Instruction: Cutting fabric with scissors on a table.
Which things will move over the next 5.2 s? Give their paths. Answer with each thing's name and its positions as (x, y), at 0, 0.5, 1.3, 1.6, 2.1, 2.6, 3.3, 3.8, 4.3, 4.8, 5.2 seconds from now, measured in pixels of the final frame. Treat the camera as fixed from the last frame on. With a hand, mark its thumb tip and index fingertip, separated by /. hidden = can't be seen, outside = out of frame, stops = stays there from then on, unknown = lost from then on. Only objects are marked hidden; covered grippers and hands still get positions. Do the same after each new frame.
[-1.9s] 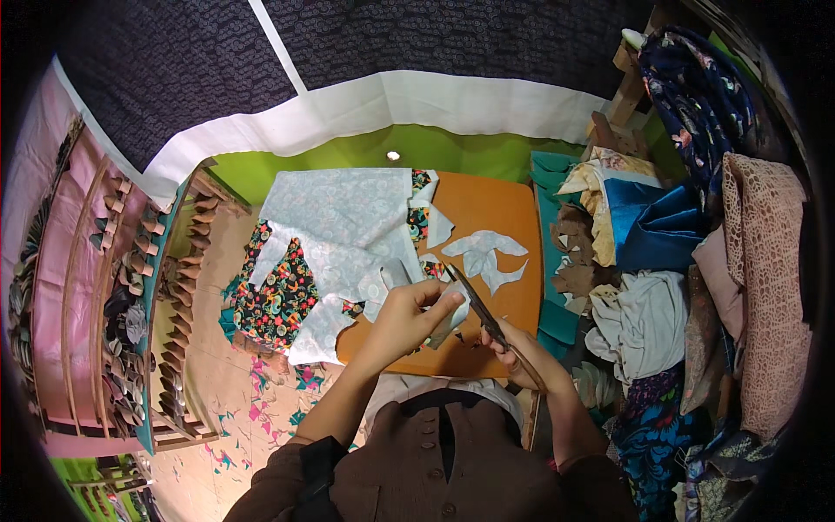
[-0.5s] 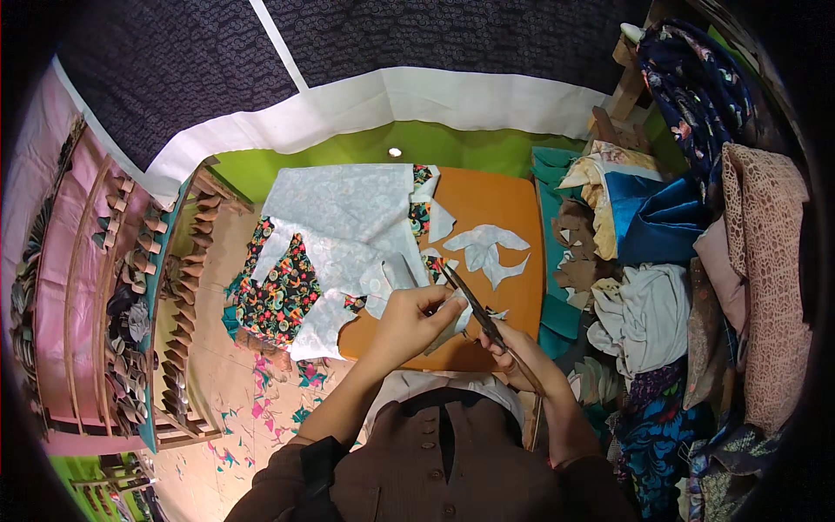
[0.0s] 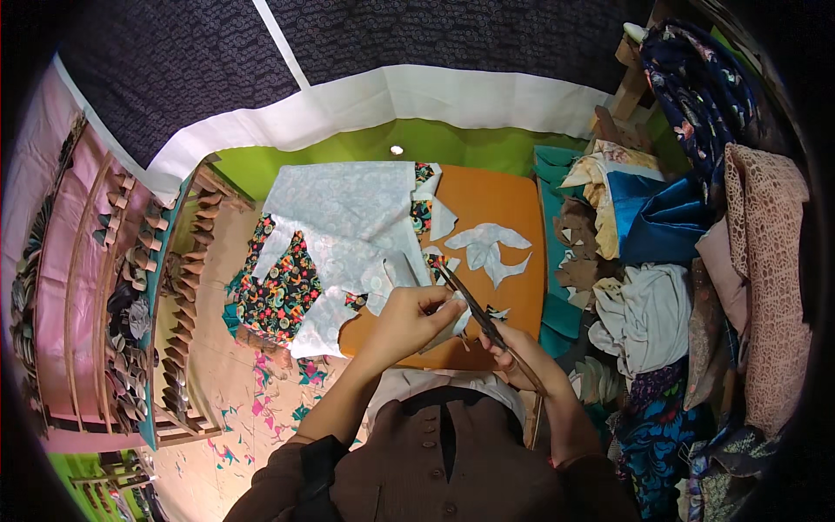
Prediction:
large metal scissors: (484, 322) (484, 319) (459, 307) (458, 274) (440, 270) (421, 272) (432, 215) (417, 270) (389, 291) stops
small pale fabric piece: (444, 321) (445, 321) (416, 307) (396, 292) (377, 286) (376, 278) (407, 273) (362, 235) (351, 233) stops
left hand: (460, 305)/(450, 312) (462, 304)/(453, 314) (430, 290)/(419, 305) (406, 265)/(401, 284) (355, 234)/(375, 239) (348, 256)/(361, 255) (402, 291)/(406, 302) (368, 253)/(362, 245) (373, 260)/(357, 241) (371, 261)/(342, 255) (371, 261)/(342, 256)
right hand: (489, 333)/(486, 344) (492, 337)/(487, 345) (464, 315)/(463, 329) (462, 295)/(447, 297) (414, 302)/(421, 288) (401, 271)/(402, 276) (416, 235)/(418, 231) (407, 286)/(401, 275) (370, 320)/(384, 300) (378, 320)/(383, 301) (381, 323)/(385, 306)

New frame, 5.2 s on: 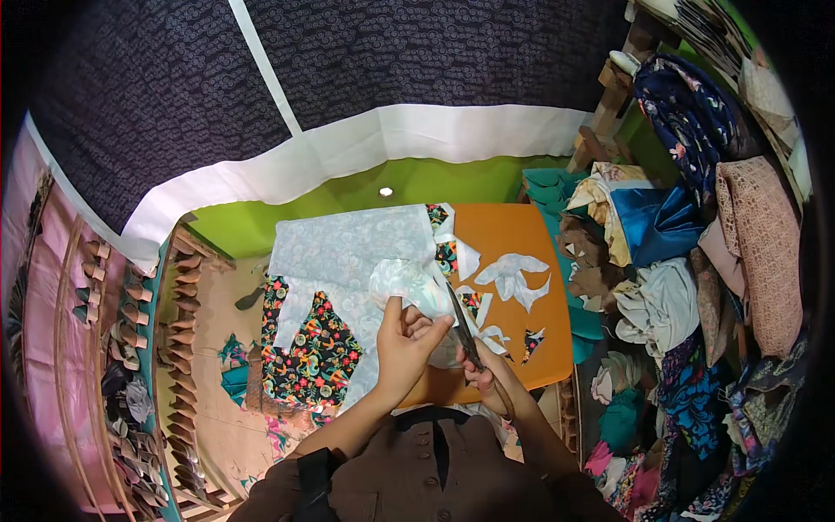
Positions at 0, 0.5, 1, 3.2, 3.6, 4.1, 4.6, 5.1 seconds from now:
small pale fabric piece: (419, 294) (415, 293) (420, 292) (438, 300) (439, 301) (444, 304) (439, 300) (440, 297)
left hand: (448, 318)/(415, 318) (443, 316)/(418, 297) (449, 322)/(419, 313) (455, 317)/(436, 320) (458, 318)/(433, 321) (462, 321)/(429, 327) (458, 317)/(429, 324) (458, 316)/(437, 320)

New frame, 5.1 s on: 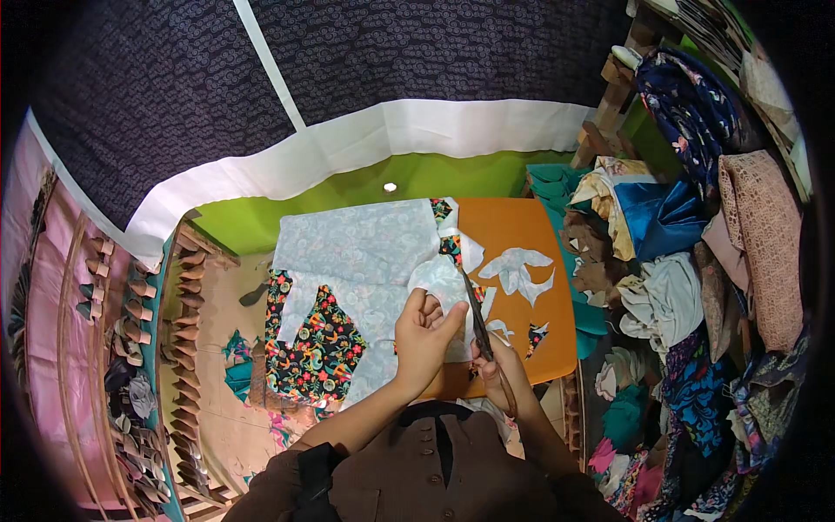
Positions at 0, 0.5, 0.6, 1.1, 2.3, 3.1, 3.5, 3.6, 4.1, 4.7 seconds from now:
left hand: (462, 307)/(441, 311) (466, 311)/(446, 312) (467, 311)/(445, 312) (467, 313)/(451, 310) (467, 305)/(439, 318) (471, 312)/(440, 318) (465, 308)/(443, 303) (462, 304)/(444, 294) stops
right hand: (480, 364)/(477, 352) (490, 361)/(474, 354) (488, 364)/(475, 355) (492, 362)/(480, 356) (495, 369)/(472, 354) (503, 364)/(477, 351) (497, 362)/(479, 354) (492, 365)/(479, 353) (501, 371)/(470, 352) (505, 371)/(474, 358)

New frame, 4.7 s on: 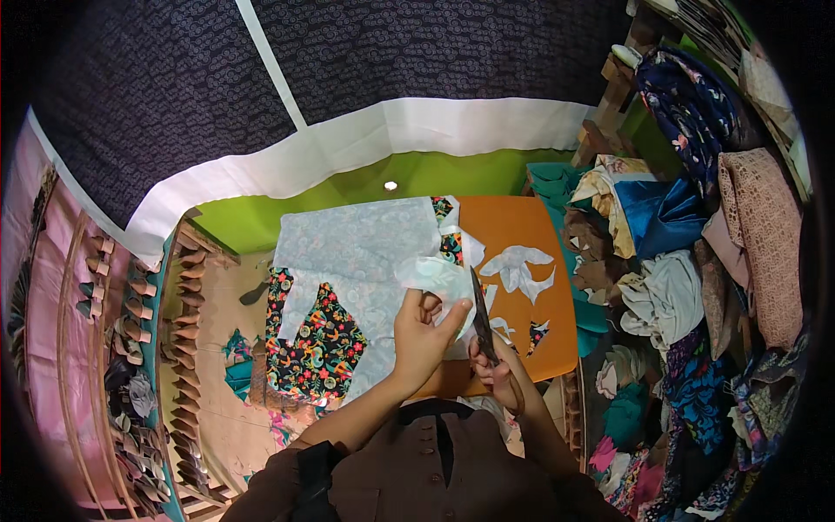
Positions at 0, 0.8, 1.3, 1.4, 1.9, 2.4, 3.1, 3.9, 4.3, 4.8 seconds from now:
left hand: (464, 303)/(446, 283) (469, 307)/(451, 283) (470, 311)/(453, 281) (472, 315)/(455, 283) (473, 318)/(453, 278) (468, 308)/(454, 282) (460, 314)/(439, 281) (458, 305)/(436, 274) (463, 314)/(431, 273) (463, 319)/(431, 270)
right hand: (506, 366)/(475, 354) (507, 367)/(479, 353) (512, 368)/(481, 353) (511, 364)/(482, 351) (514, 357)/(486, 355) (502, 366)/(483, 355) (496, 359)/(480, 356) (472, 361)/(478, 350) (493, 359)/(476, 355) (497, 360)/(478, 354)

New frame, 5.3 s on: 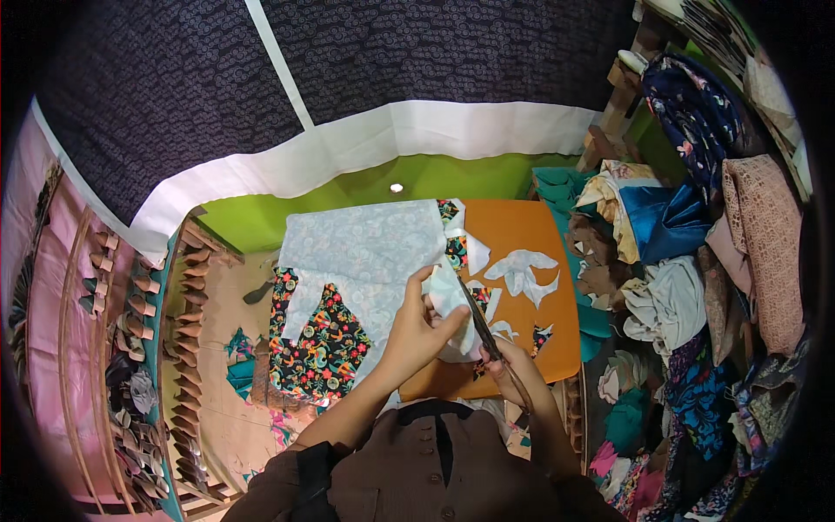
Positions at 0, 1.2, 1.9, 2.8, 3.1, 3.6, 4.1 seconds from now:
left hand: (463, 309)/(435, 269) (461, 315)/(425, 260) (463, 308)/(419, 263) (461, 310)/(416, 264) (464, 311)/(421, 263) (466, 316)/(423, 264) (469, 320)/(431, 265)

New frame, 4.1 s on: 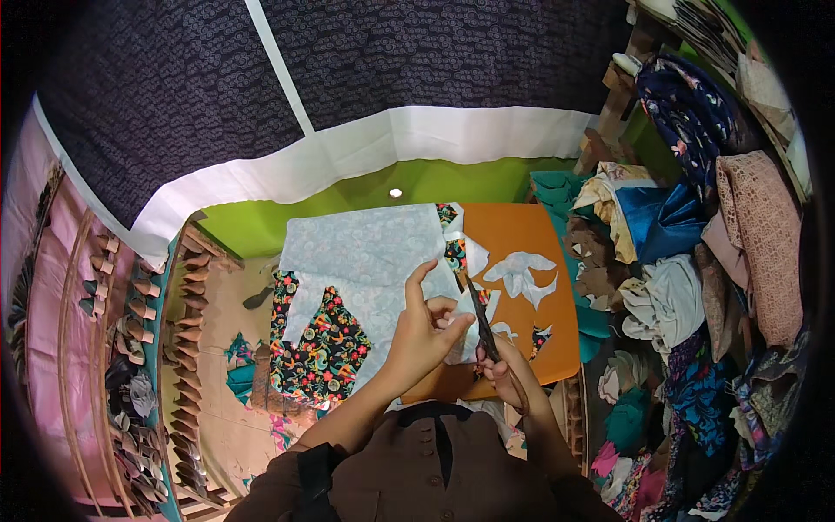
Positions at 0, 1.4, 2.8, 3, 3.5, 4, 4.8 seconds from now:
right hand: (506, 364)/(480, 355) (495, 364)/(481, 357) (493, 371)/(481, 359) (510, 359)/(474, 352) (494, 368)/(472, 339) (497, 369)/(479, 356) (482, 370)/(490, 366)

